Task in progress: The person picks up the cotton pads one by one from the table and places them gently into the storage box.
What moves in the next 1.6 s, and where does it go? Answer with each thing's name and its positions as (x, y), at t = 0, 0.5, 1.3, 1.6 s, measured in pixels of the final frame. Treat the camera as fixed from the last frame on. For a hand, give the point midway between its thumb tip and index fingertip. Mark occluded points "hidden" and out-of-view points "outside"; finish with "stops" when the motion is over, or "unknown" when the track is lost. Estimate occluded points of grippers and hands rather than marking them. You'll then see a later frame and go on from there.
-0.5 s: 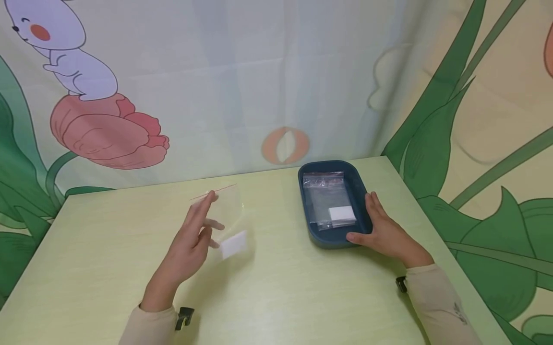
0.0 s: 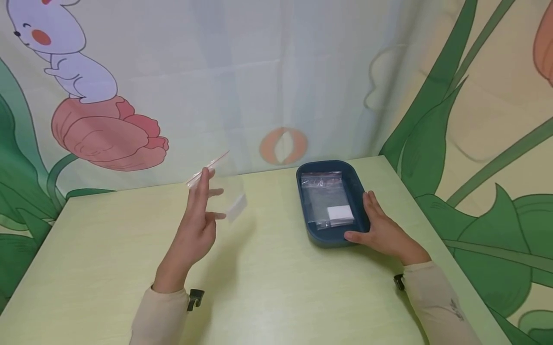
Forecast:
clear zip bag with white cotton pad: (222, 189) (229, 174) (294, 189) (321, 190)
left hand: (211, 191) (224, 180) (283, 176) (308, 176)

